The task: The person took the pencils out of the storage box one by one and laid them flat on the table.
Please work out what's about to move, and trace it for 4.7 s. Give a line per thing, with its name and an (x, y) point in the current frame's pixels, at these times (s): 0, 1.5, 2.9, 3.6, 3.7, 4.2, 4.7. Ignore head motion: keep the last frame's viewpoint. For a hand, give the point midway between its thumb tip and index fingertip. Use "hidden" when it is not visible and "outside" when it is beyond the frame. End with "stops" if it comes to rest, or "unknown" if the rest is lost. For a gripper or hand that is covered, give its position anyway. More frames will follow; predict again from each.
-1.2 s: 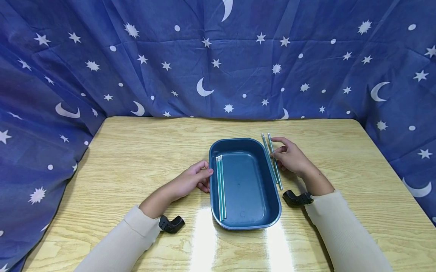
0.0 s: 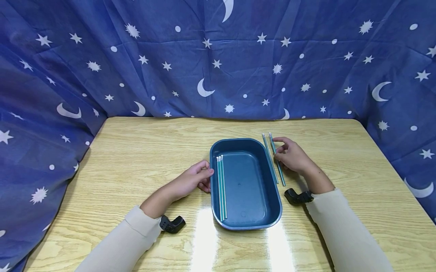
green striped pencil: (277, 159) (273, 160) (268, 164) stops
right hand: (273, 147) (271, 146) (262, 140) (262, 139) (262, 140) (259, 142) (256, 144)

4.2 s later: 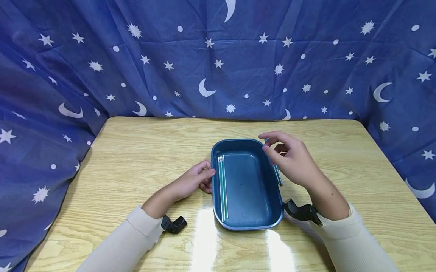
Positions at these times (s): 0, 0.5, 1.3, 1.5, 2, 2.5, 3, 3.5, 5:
right hand: (260, 142) (258, 144) (246, 147) (241, 145) (231, 142) (224, 141) (222, 144) (221, 151) (222, 161)

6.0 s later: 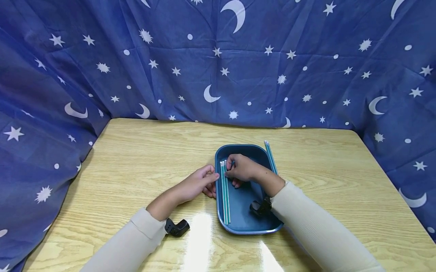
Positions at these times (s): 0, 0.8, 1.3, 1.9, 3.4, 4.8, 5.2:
green striped pencil: (228, 191) (228, 191) (229, 192) (231, 192) (231, 190) (233, 182) (240, 180)
right hand: (225, 172) (225, 168) (225, 167) (223, 169) (224, 165) (227, 154) (234, 151)

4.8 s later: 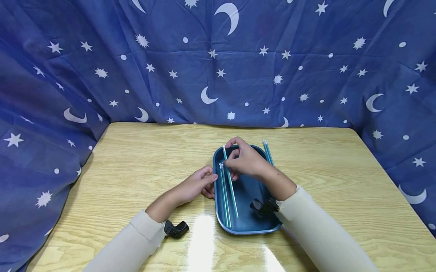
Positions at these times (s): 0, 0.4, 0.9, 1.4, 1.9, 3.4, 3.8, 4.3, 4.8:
green striped pencil: (231, 182) (237, 180) (250, 178) (258, 178) (269, 174) (285, 167) (284, 166) (285, 164) (286, 162)
right hand: (225, 155) (231, 151) (243, 146) (253, 145) (266, 142) (284, 145) stops

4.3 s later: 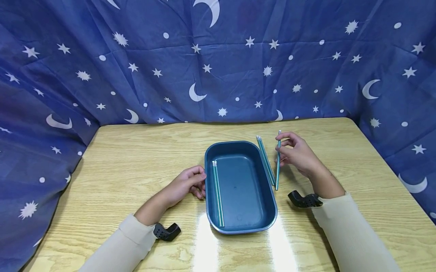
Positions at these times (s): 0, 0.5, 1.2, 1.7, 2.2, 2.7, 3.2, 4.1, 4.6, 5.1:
green striped pencil: (278, 160) (279, 157) (277, 159) (275, 162) (273, 162) (270, 162) stops
right hand: (277, 144) (277, 143) (274, 144) (270, 150) (269, 150) (266, 151) (266, 152) (268, 146) (267, 145) (264, 144)

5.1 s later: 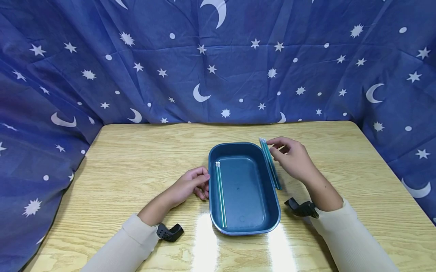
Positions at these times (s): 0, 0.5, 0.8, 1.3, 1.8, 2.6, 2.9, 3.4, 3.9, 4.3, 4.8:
right hand: (268, 146) (266, 145) (265, 146) (261, 149) (256, 153) (240, 159) (236, 156) (226, 156) (220, 155) (219, 155) (217, 156)

